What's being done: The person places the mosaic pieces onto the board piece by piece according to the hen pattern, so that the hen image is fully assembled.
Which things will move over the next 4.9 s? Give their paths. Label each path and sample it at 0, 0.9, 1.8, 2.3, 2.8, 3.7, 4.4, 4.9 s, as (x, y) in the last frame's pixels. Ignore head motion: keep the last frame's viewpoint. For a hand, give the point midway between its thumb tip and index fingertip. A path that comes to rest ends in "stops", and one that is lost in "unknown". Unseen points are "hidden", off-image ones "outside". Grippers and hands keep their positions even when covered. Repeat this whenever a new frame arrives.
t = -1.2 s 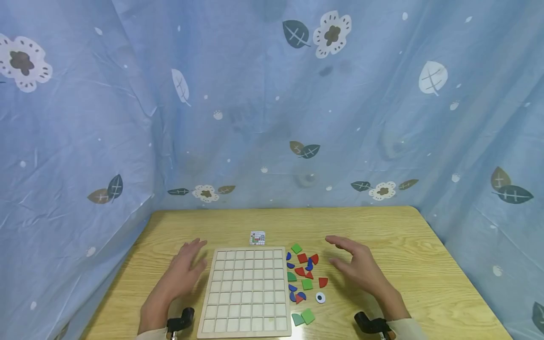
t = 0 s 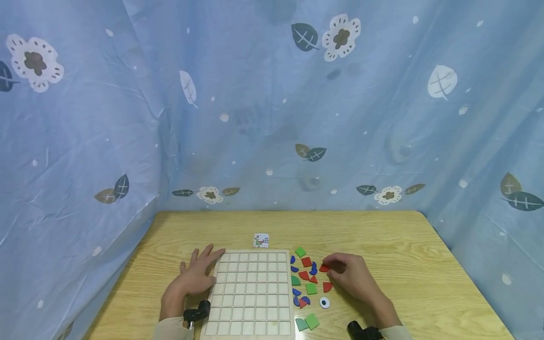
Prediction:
red quarter-circle piece: (325, 268) (333, 271) (330, 274) (294, 252) (252, 250) (233, 265) stops
right hand: (327, 269) (334, 271) (332, 271) (295, 254) (252, 251) (232, 267) stops

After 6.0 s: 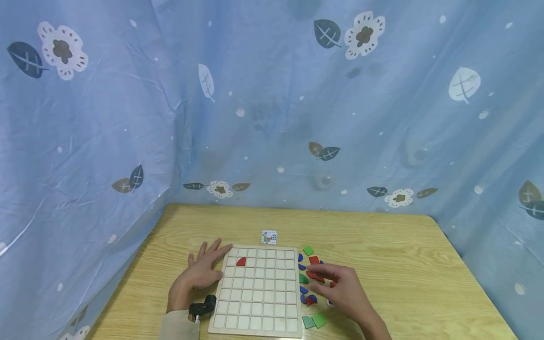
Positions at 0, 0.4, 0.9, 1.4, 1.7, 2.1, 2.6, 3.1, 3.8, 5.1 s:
round white eye piece: (332, 301) (332, 301) (332, 301) (332, 302) (332, 302) (332, 302) (332, 300) (327, 293) (294, 274) (242, 269)
right hand: (309, 279) (340, 292) (340, 300) (333, 301) (331, 303) (331, 302) (331, 301) (327, 293) (297, 275) (240, 268)

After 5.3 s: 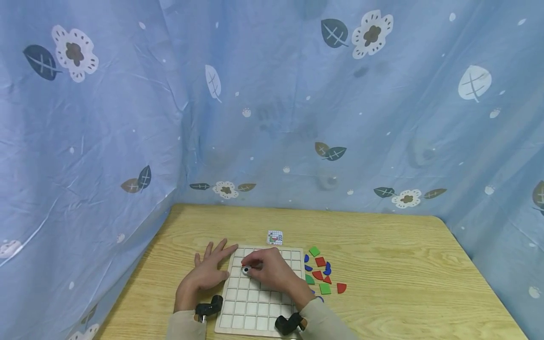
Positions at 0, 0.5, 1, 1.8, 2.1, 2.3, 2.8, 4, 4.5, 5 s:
right hand: (245, 269) (243, 270) (244, 275) (285, 277) (312, 281) (328, 286) (346, 305) (326, 322) stops

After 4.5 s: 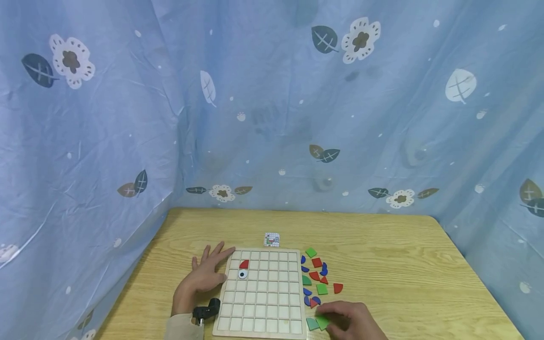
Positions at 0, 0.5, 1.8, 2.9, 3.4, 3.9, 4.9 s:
green square piece: (323, 321) (323, 322) (263, 279) (239, 283) stops
right hand: (322, 322) (322, 322) (264, 280) (238, 286) (238, 286) (244, 289) (330, 290)

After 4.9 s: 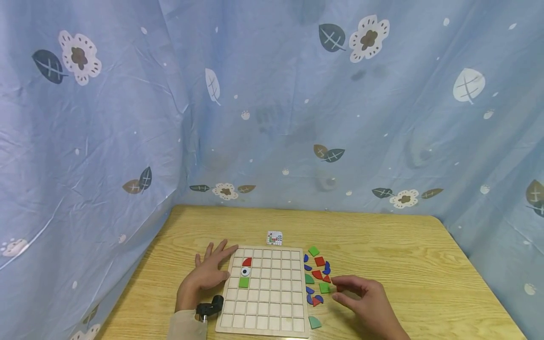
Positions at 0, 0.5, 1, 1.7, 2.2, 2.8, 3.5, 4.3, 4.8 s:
small red triangle piece: (327, 280) (327, 280) (327, 279) (328, 281) (328, 281) (319, 274) (270, 262) (238, 269) (235, 270)
right hand: (334, 289) (334, 283) (328, 280) (329, 283) (329, 284) (320, 277) (271, 263) (236, 271) (231, 273)

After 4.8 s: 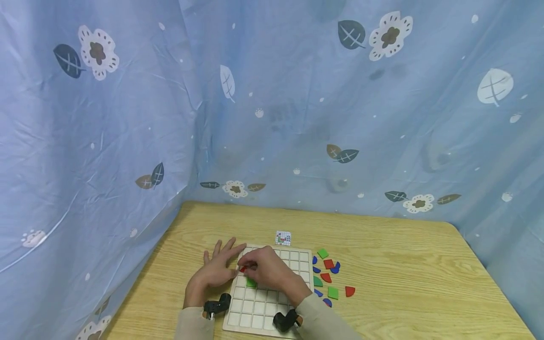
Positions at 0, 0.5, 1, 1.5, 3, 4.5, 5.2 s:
green square piece: (333, 293) (333, 293) (333, 293) (333, 293) (333, 293) (335, 292) (320, 288)
right hand: (240, 271) (241, 273) (255, 273) (301, 288) (339, 293) (337, 294) (322, 289)

